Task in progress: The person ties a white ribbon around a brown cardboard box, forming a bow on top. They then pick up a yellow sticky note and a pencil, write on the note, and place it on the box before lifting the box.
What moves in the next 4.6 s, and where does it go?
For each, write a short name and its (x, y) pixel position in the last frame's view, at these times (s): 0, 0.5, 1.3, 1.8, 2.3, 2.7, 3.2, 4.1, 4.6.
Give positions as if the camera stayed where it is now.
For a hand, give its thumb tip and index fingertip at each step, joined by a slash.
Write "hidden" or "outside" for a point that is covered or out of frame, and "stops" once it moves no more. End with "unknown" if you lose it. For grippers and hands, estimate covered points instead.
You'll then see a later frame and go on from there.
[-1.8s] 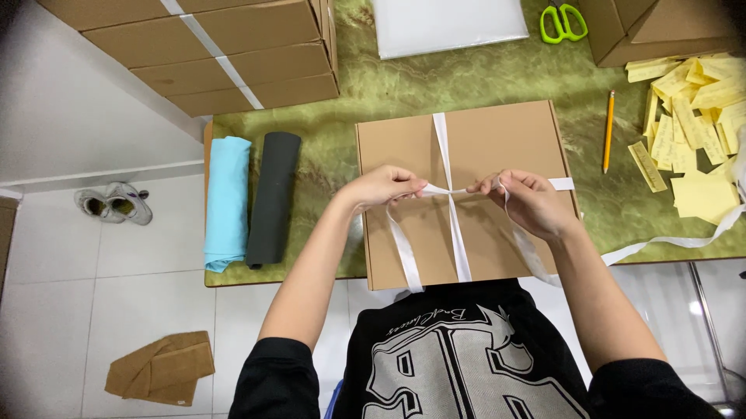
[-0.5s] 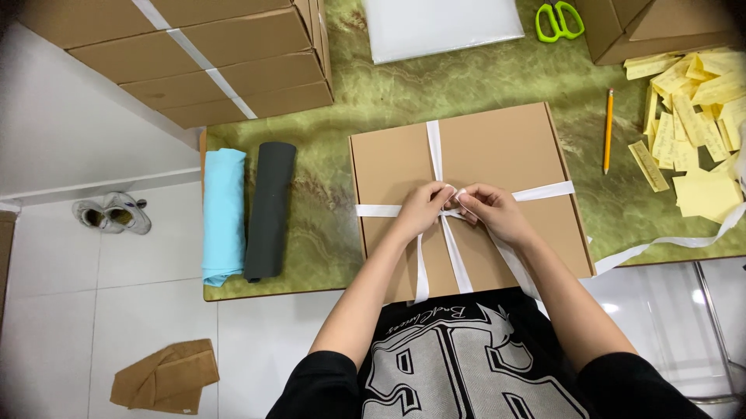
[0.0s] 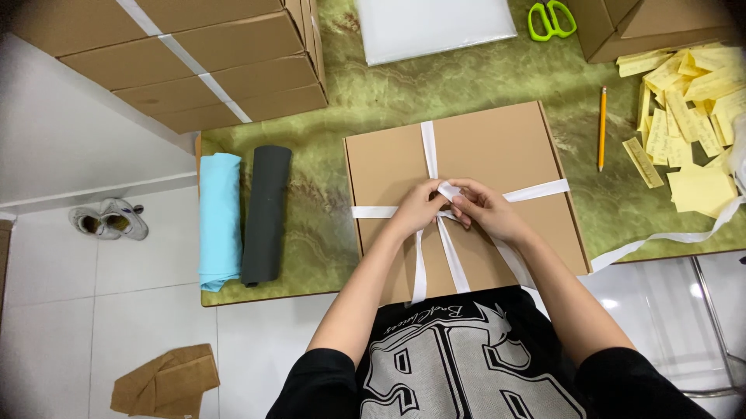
white ribbon: (443, 209) (441, 212) (454, 207) (458, 201) (457, 201) (457, 201) stops
left hand: (449, 194)/(455, 186) (469, 193)/(469, 191) (446, 205)/(457, 203) (448, 203)/(458, 199) (454, 205)/(461, 198) (452, 201)/(459, 197) (406, 200)/(408, 196) (365, 208)/(345, 191) (367, 216)/(353, 205)
right hand: (455, 199)/(443, 182) (453, 201)/(439, 182) (468, 186)/(471, 177) (467, 189)/(465, 187) (455, 200)/(455, 195) (459, 195)/(457, 192) (514, 176)/(511, 175) (492, 175)/(492, 165) (507, 182)/(505, 169)

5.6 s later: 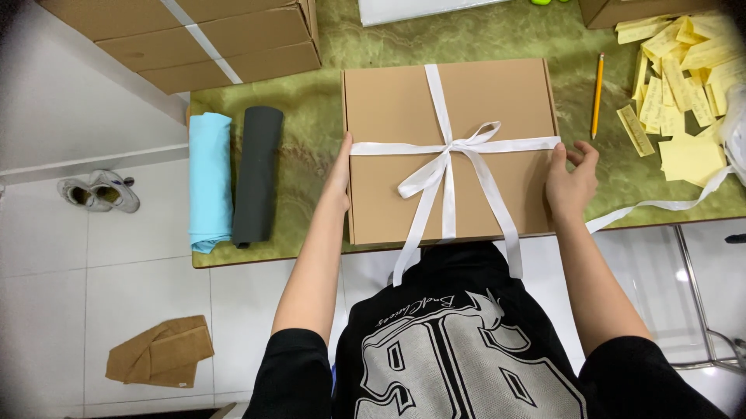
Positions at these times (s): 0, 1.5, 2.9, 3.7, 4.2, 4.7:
brown cardboard box: (451, 150) (455, 152) (463, 159) (443, 133) (438, 139) (435, 138)
white ribbon: (451, 147) (447, 150) (453, 160) (434, 131) (431, 134) (429, 128)
left hand: (363, 121)/(359, 150) (353, 139)/(353, 157) (349, 146)/(345, 144) (347, 142)/(339, 141) (352, 158)/(344, 135) (507, 132)/(510, 109)
right hand: (560, 146)/(577, 144) (428, 69)/(429, 71) (432, 27)/(459, 56) (530, 138)/(546, 114) (549, 180)/(546, 181) (562, 165)/(549, 163)

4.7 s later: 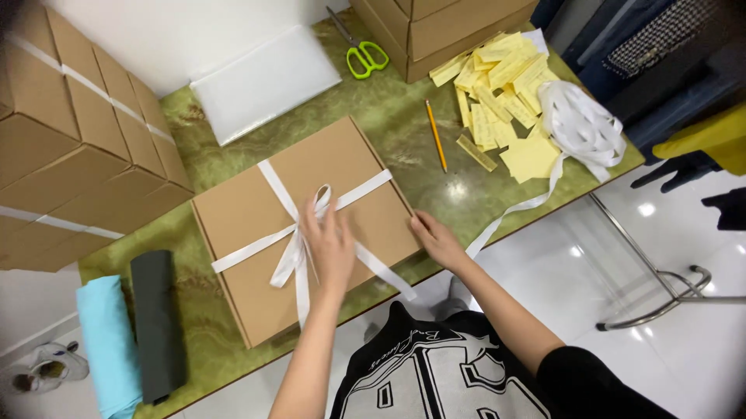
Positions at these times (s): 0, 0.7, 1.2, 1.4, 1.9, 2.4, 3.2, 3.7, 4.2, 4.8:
yellow sticky note: (529, 158) (529, 158) (527, 157) (529, 157) (523, 134) (426, 172) (343, 246) (347, 255) (344, 251) (372, 213)
yellow pencil: (436, 136) (436, 136) (436, 136) (436, 136) (436, 136) (436, 136) (431, 127) (452, 157) (382, 202) (419, 154)
left hand: (342, 216)/(333, 198) (522, 166)/(516, 153) (519, 164)/(507, 145) (515, 162)/(507, 150) (516, 134)/(511, 127) (412, 180)/(403, 169) (320, 256)/(313, 247) (319, 264)/(315, 256) (319, 258)/(315, 252) (360, 256)/(358, 231)
right hand: (410, 218)/(409, 213) (547, 166)/(548, 155) (541, 175)/(548, 158) (543, 174)/(549, 157) (544, 168)/(558, 142) (521, 157)/(529, 141) (438, 159)/(451, 155) (409, 187)/(407, 189) (355, 229)/(350, 242) (384, 183)/(378, 191)

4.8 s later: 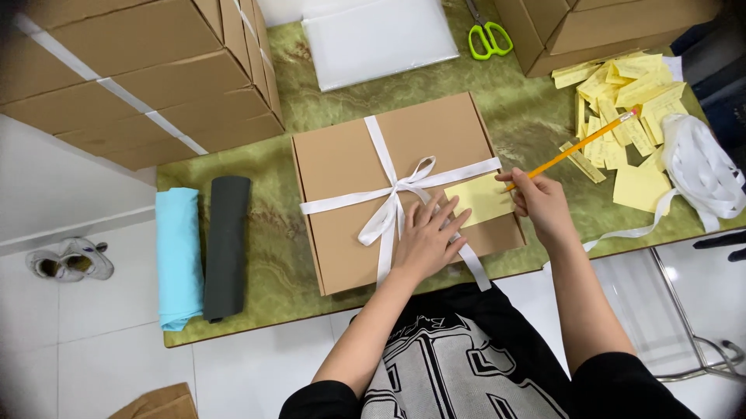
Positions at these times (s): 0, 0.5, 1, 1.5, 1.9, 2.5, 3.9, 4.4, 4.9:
yellow pencil: (571, 150) (536, 171) (504, 185) (504, 181) (501, 185) (503, 186) (511, 180) stops
left hand: (466, 238)/(469, 213) (460, 232)/(459, 212) (450, 226)/(452, 216) stops
right hand: (516, 171)/(503, 178) (466, 184)/(469, 183) (448, 190)/(447, 185) (448, 194)/(446, 190) (448, 194)/(446, 192) (449, 191)/(446, 188) (455, 191)/(454, 189) stops

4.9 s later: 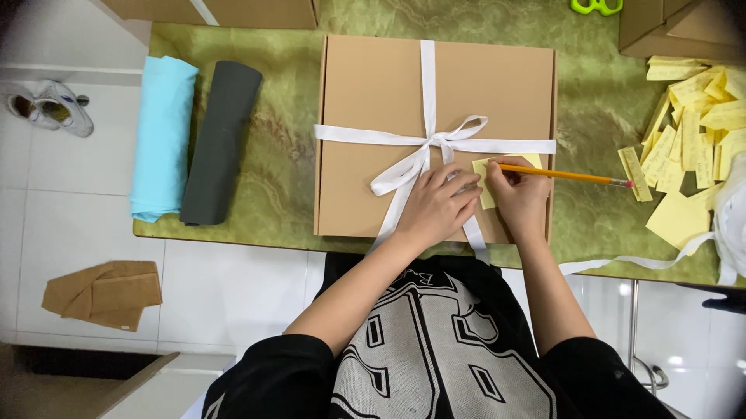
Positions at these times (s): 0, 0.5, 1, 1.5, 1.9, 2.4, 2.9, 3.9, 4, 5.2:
yellow pencil: (564, 175) (566, 174) (589, 182) (589, 201) (560, 172) (562, 171) (568, 178) stops
right hand: (491, 166)/(491, 163) (497, 164)/(495, 162) (515, 159)/(515, 154) (527, 161)/(527, 156) (490, 164)/(491, 162) (494, 163)/(493, 161) (497, 164)/(498, 161) stops

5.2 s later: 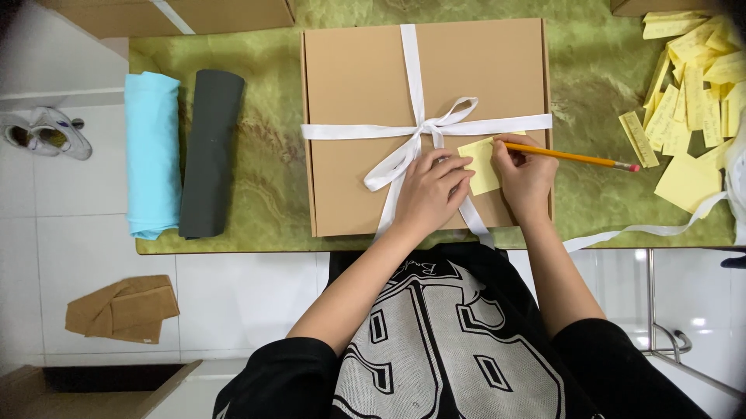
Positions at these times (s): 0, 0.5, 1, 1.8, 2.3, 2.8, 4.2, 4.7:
yellow pencil: (569, 155) (573, 152) (572, 156) (580, 154) (580, 151) (582, 156) stops
right hand: (499, 144)/(497, 140) (501, 142)/(499, 140) (499, 142)/(498, 138) (506, 142)/(504, 138) (507, 141)/(505, 136) (512, 142)/(510, 137) (521, 141)/(519, 136) (525, 139)/(522, 134)

